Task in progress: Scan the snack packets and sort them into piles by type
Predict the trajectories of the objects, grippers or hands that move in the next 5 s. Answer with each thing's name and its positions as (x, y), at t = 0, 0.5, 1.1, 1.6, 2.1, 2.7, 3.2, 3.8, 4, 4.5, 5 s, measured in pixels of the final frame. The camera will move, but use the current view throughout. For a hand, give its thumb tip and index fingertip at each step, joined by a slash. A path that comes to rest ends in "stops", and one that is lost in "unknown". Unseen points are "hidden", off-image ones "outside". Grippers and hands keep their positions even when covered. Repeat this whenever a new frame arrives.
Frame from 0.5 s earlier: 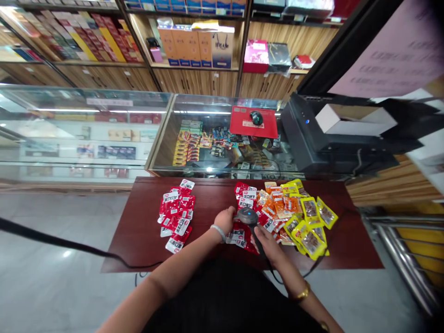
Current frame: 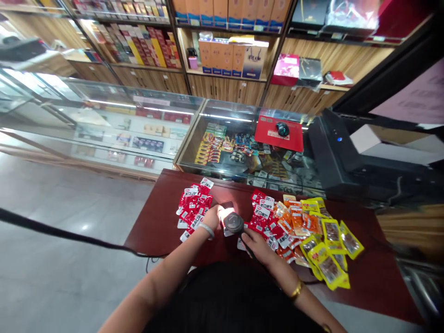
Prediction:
handheld barcode scanner: (235, 225) (222, 223) (259, 217) (257, 225) (226, 229) (218, 230) (241, 224) (276, 229) (276, 229) (248, 219) (233, 213)
red snack packet: (226, 216) (189, 199) (193, 195) (193, 195) (193, 195) (193, 195) (193, 195) (193, 195) (193, 195) (193, 195) hidden
red snack packet: hidden hidden (245, 235) (244, 237) (211, 221) (186, 232) (194, 219) stops
red snack packet: hidden hidden hidden hidden hidden (260, 216) (260, 216) (260, 216) (260, 214) (234, 207) (197, 191)
left hand: (223, 211)/(224, 214) (186, 210)/(189, 210) (229, 218)/(229, 213) (240, 229)/(240, 224) (206, 213)/(207, 219) (187, 208)/(188, 213) (192, 205)/(186, 198) (258, 220)/(252, 212) (255, 214)/(251, 212) (228, 203)/(227, 203) (192, 192)/(190, 192)
right hand: (242, 234)/(236, 234) (228, 233)/(225, 230) (265, 227)/(262, 233) (264, 235)/(260, 241) (234, 238)/(229, 236) (225, 240)/(222, 239) (248, 235)/(244, 234) (282, 240)/(277, 245) (283, 240)/(277, 244) (255, 228)/(250, 233) (239, 220)/(236, 221)

